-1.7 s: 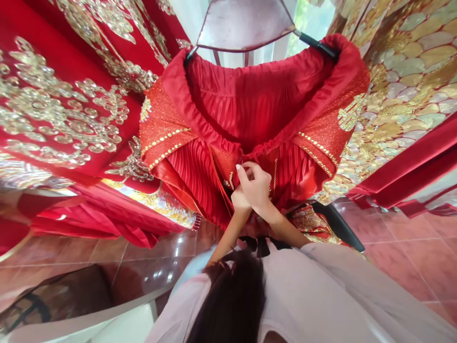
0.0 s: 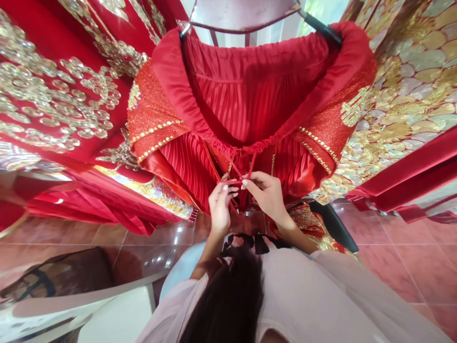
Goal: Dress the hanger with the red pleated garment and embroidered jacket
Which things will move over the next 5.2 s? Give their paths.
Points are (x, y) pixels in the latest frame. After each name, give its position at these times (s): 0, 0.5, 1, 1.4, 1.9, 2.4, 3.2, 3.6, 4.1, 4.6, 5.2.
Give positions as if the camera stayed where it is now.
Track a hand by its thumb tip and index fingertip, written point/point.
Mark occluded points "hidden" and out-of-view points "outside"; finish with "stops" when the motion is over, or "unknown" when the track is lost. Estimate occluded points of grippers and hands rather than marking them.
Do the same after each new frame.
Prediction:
left hand: (228, 185)/(233, 183) (239, 166)/(229, 167) (202, 182)/(202, 185) (164, 193)/(164, 197) (245, 173)/(247, 168) (158, 123)/(155, 137) (239, 139)/(239, 138) (246, 136)/(242, 137) (247, 142)/(247, 139) (262, 143)/(262, 142) (246, 144)/(249, 148)
right hand: (242, 181)/(239, 181) (240, 183)/(237, 186) (239, 184)/(239, 190) (241, 182)/(242, 187) (242, 179)/(240, 183) (303, 127)/(299, 131) (266, 131)/(260, 136) (272, 122)/(269, 138) (259, 143)/(265, 148) (273, 142)/(272, 148) (259, 119)/(247, 120)

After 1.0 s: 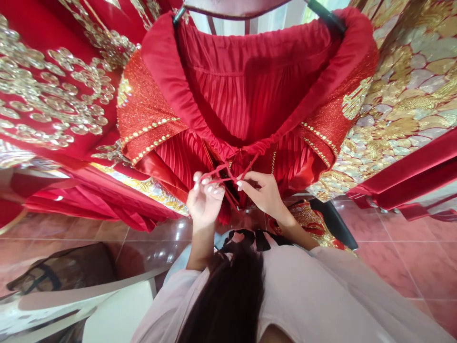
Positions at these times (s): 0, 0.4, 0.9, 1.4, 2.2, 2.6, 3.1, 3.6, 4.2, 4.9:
left hand: (201, 179)/(201, 183) (162, 190)/(162, 194) (244, 171)/(246, 165) (153, 118)/(151, 133) (238, 136)/(238, 134) (246, 133)/(241, 133) (246, 138)/(247, 135) (263, 139)/(263, 138) (246, 141)/(248, 144) (213, 86)/(187, 88)
right hand: (239, 182)/(238, 188) (240, 179)/(241, 184) (241, 177)/(239, 181) (306, 123)/(300, 127) (267, 127)/(260, 132) (273, 118)/(270, 134) (259, 140)/(265, 144) (274, 138)/(272, 145) (259, 114)/(247, 115) (308, 103)/(300, 110)

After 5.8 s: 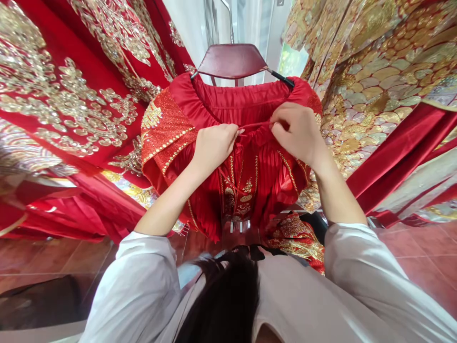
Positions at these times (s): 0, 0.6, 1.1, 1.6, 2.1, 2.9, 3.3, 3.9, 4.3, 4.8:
left hand: (237, 132)/(233, 137) (232, 130)/(233, 135) (238, 118)/(233, 104) (207, 118)/(194, 125) (225, 106)/(224, 110) (235, 129)/(239, 132) (239, 131)/(240, 132) (232, 126)/(229, 130) (226, 116)/(221, 113) (225, 118)/(223, 115)
right hand: (270, 125)/(269, 131) (240, 123)/(234, 121) (251, 117)/(242, 120) (255, 116)/(255, 112) (245, 129)/(242, 98) (242, 126)/(232, 107) (245, 128)/(253, 88) (254, 119)/(269, 83) (265, 111)/(271, 95) (244, 125)/(248, 130)

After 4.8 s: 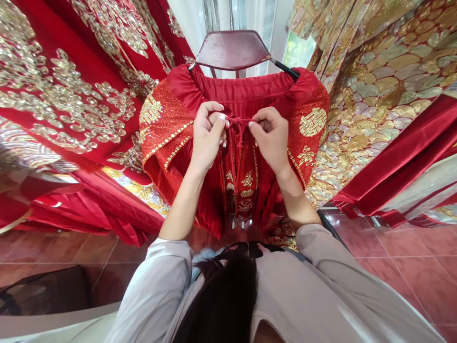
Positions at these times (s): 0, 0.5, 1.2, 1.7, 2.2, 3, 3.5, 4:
red pleated garment: (238, 154) (239, 155) (238, 156) (235, 150) (239, 148) (246, 148) (236, 142) (236, 142)
red and gold embroidered jacket: (281, 234) (281, 234) (281, 234) (281, 234) (281, 234) (281, 234) (281, 234) (306, 247)
left hand: (225, 113)/(224, 110) (225, 113)/(220, 113) (229, 115)/(216, 116) (197, 99)/(187, 52) (168, 83)/(166, 103) (175, 75)/(176, 101) (189, 140)/(189, 131) (281, 228)/(280, 225)
right hand: (245, 120)/(250, 126) (251, 111)/(256, 126) (262, 109)/(271, 115) (313, 91)/(324, 61) (329, 53)/(344, 75) (330, 50)/(334, 79) (332, 126)/(325, 121) (294, 235)/(291, 214)

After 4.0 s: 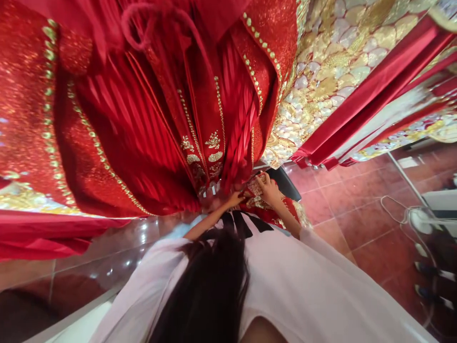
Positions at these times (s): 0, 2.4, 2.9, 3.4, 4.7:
red pleated garment: (171, 95) (171, 95) (171, 95) (171, 95) (221, 114)

